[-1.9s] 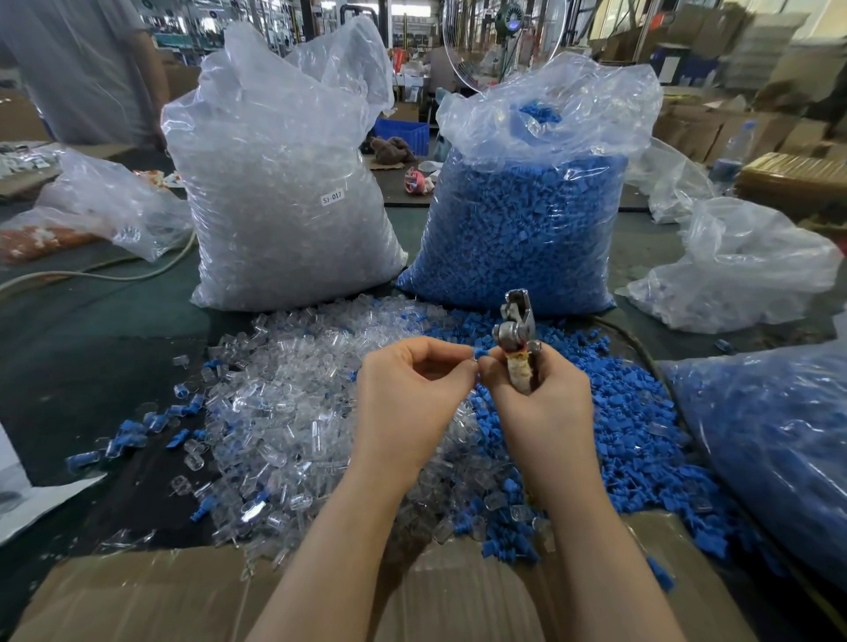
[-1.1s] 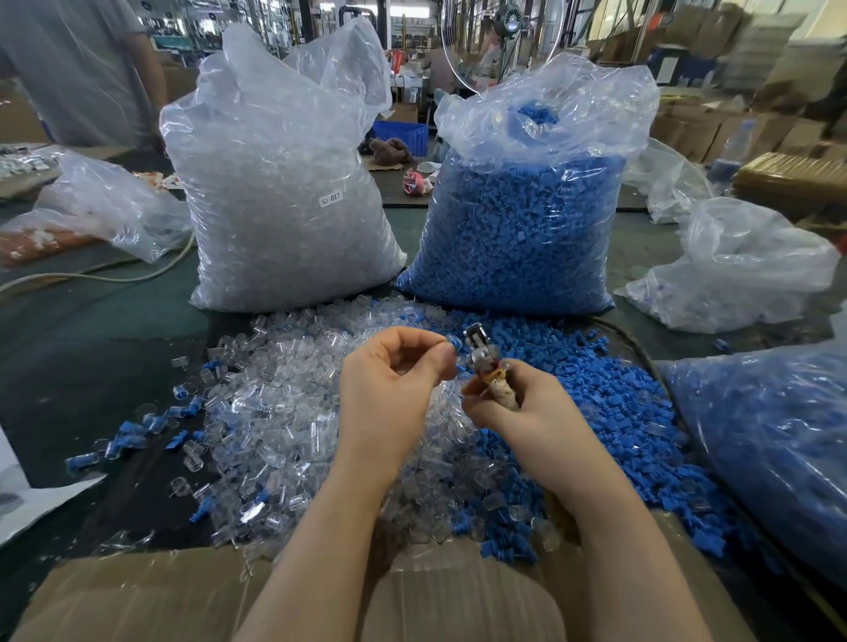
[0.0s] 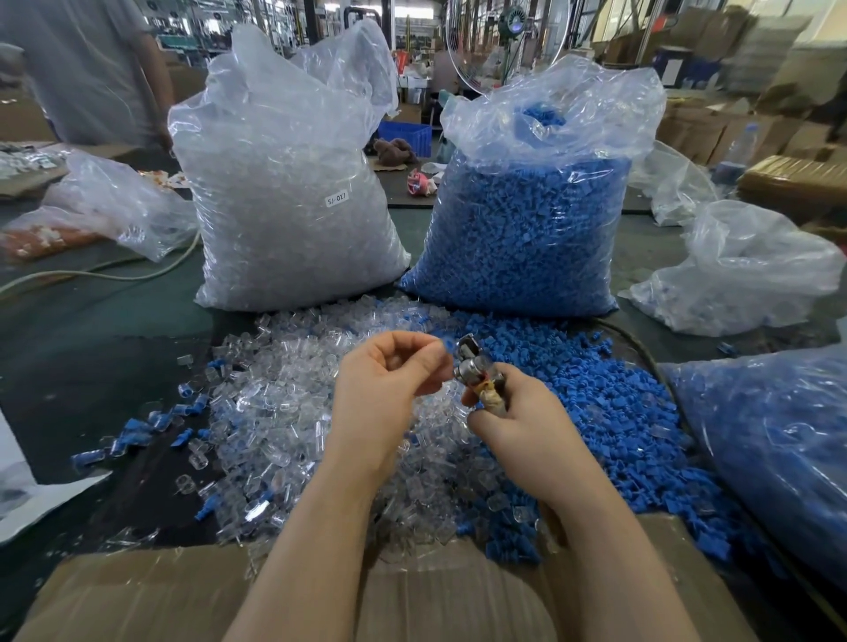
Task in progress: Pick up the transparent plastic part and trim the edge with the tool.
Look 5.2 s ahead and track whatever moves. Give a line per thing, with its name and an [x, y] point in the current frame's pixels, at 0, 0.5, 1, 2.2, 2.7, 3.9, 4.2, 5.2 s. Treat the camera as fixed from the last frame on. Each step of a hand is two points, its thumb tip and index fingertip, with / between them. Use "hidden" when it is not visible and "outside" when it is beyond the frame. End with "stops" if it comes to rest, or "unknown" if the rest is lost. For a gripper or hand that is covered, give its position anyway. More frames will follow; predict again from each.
metal pliers with taped handle: [480, 377] [517, 385] [504, 378] [531, 384] [508, 388] [515, 331] [517, 326] [512, 325]
small transparent plastic part: hidden hidden hidden hidden hidden [433, 357] [439, 353] [472, 367]
right hand: [472, 416]/[466, 408] [513, 410]/[527, 415] [503, 400]/[516, 405] [548, 427]/[573, 407] [528, 425]/[536, 416] [478, 373]/[479, 370] [469, 371]/[481, 362] [475, 367]/[493, 363]

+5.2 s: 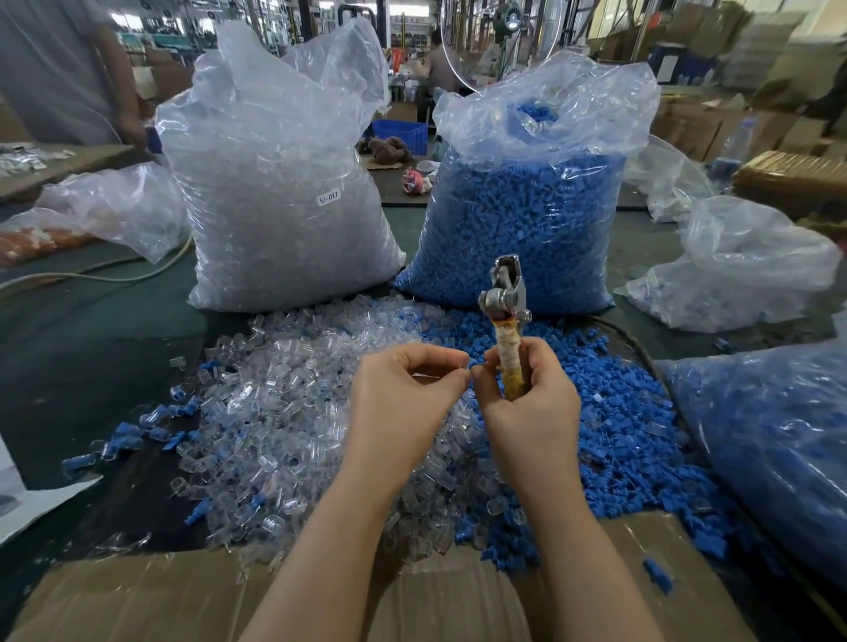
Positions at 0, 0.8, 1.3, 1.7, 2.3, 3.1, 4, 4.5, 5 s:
metal pliers with taped handle: [507, 323] [499, 326] [499, 325] [506, 325] [493, 336] [458, 371] [449, 371] [513, 369] [514, 382]
small transparent plastic part: [467, 367] [462, 369] [459, 368] [461, 368] [442, 353] [421, 346] [412, 342] hidden hidden
small blue plastic insert: [474, 363] [467, 367] [465, 368] [466, 368] [445, 350] [424, 340] [413, 336] hidden hidden
left hand: [468, 370]/[471, 358] [465, 375]/[460, 366] [457, 372]/[457, 364] [462, 369]/[461, 361] [436, 356]/[439, 351] [416, 349]/[420, 342] [404, 347]/[410, 340] unknown
right hand: [471, 367]/[489, 362] [467, 373]/[478, 362] [463, 370]/[475, 361] [464, 368]/[477, 364] [464, 382]/[470, 382] [462, 437]/[465, 416] [458, 430]/[458, 420] [523, 411]/[537, 409] [527, 422]/[542, 412]

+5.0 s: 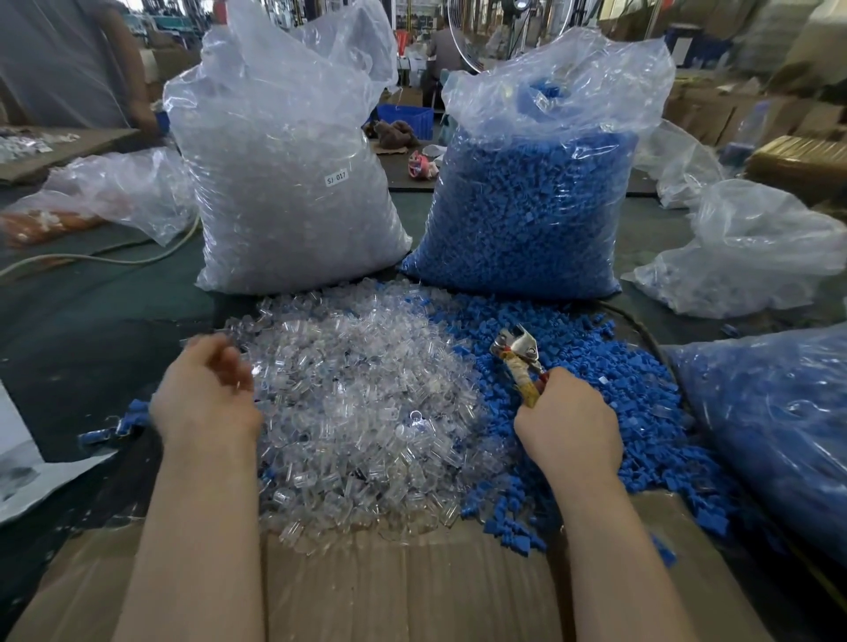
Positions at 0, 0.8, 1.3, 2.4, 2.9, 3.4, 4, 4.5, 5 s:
metal pliers with taped handle: [520, 364] [513, 342] [489, 327] [517, 315] [533, 309] [530, 309] [519, 311] [521, 311] [511, 309]
small transparent plastic part: hidden hidden hidden hidden [450, 330] [452, 331] [465, 342] [481, 339] [477, 336]
left hand: [221, 340]/[220, 338] [412, 361]/[414, 361] [465, 354]/[467, 347] [464, 400]/[461, 391] [456, 336]/[446, 326] [452, 344]/[456, 325] [464, 343]/[461, 338] [482, 342]/[483, 331] [478, 340]/[478, 333]
right hand: [533, 403]/[547, 394] [509, 378]/[523, 381] [467, 373]/[472, 372] [486, 351]/[492, 359] [490, 343]/[497, 351] [489, 341]/[494, 349] [482, 341]/[491, 351] [488, 341]/[497, 354] [482, 346]/[483, 355]

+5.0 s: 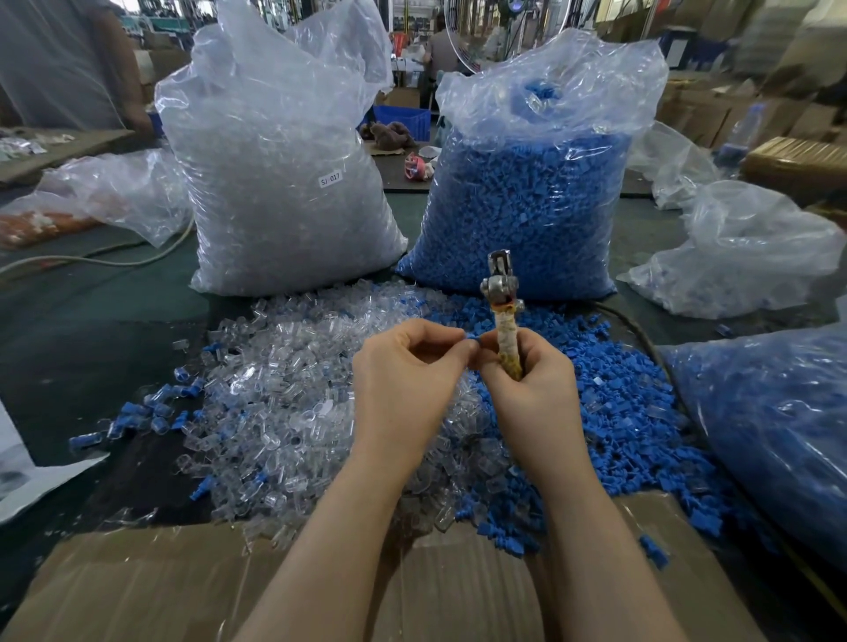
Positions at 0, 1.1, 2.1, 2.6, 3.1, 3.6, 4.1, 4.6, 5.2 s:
metal pliers with taped handle: [504, 311] [466, 352] [459, 353] [505, 358] [519, 369] [517, 369] [524, 361] [515, 361] [495, 376]
small transparent plastic part: [470, 338] [430, 320] [379, 308] hidden hidden hidden hidden hidden hidden
small transparent plastic part: hidden hidden hidden hidden hidden hidden [419, 349] [449, 347] [455, 351]
small blue plastic insert: [472, 336] [434, 317] hidden hidden hidden hidden hidden hidden hidden
left hand: [472, 342]/[471, 335] [426, 325]/[424, 319] [377, 320]/[375, 313] unknown
right hand: [476, 348]/[477, 357] [454, 408]/[453, 392] [462, 406]/[461, 400] [522, 395]/[528, 377] [533, 401]/[556, 380] [537, 401]/[551, 395] [539, 396]/[555, 386] [525, 394]/[544, 398] [509, 398]/[521, 401]

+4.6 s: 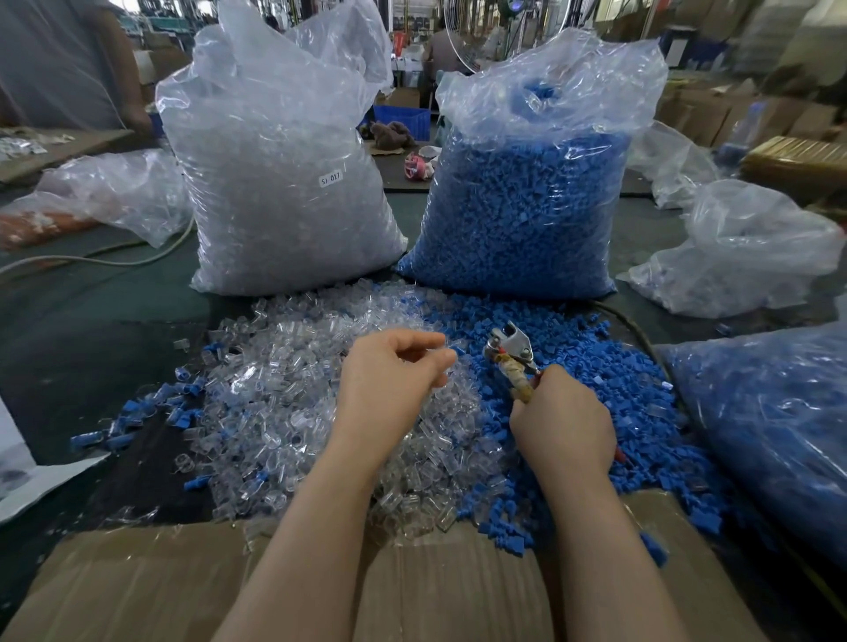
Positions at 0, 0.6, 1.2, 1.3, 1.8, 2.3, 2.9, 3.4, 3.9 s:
metal pliers with taped handle: [513, 360] [494, 375] [504, 325] [498, 325] [492, 320] [508, 312] [505, 313] [501, 312] [494, 315]
small transparent plastic part: [447, 345] [453, 350] [452, 349] [453, 349] [456, 347] [456, 335] [462, 335] [471, 338] [468, 340]
left hand: [449, 348]/[446, 336] [452, 358]/[448, 348] [449, 357]/[448, 344] [450, 356]/[447, 345] [458, 349]/[458, 350] [465, 342]/[448, 334] [458, 341]/[453, 333] [470, 343]/[473, 331] [469, 343]/[474, 338]
right hand: [524, 393]/[543, 397] [507, 397]/[520, 400] [479, 356]/[482, 354] [473, 359]/[472, 353] [463, 354]/[457, 344] [476, 340]/[475, 340] [478, 340]/[484, 348] [477, 340]/[489, 351] [475, 350]/[476, 355]

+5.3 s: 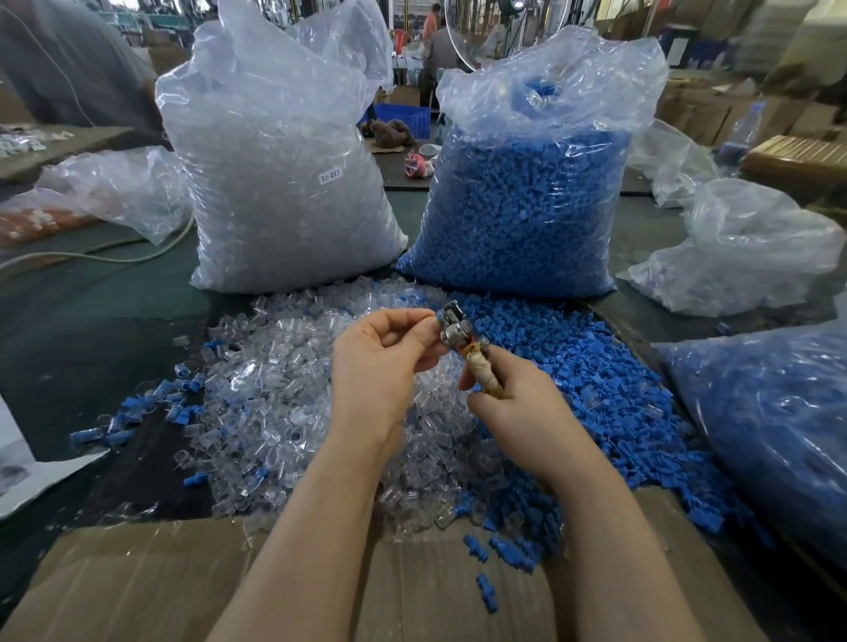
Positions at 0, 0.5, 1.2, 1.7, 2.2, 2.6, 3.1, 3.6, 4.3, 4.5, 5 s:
metal pliers with taped handle: [471, 348] [506, 344] [517, 370] [515, 355] [508, 337] [518, 323] [516, 316] [504, 318] [507, 314] [505, 321] [483, 349]
small transparent plastic part: hidden hidden hidden hidden [439, 340] [436, 331] [460, 338] [470, 342] [475, 340] [463, 333] [447, 323]
small blue plastic insert: hidden hidden hidden hidden hidden hidden [476, 346] [475, 340] [479, 338] [467, 331] [449, 317]
right hand: [470, 394]/[463, 392] [511, 374]/[520, 380] [525, 405]/[547, 389] [520, 385]/[537, 389] [506, 368]/[502, 369] [487, 352]/[508, 356] [480, 351]/[485, 344] [476, 343]/[490, 349] [483, 351]/[478, 351] [481, 366]/[474, 360] [471, 393]/[468, 381]

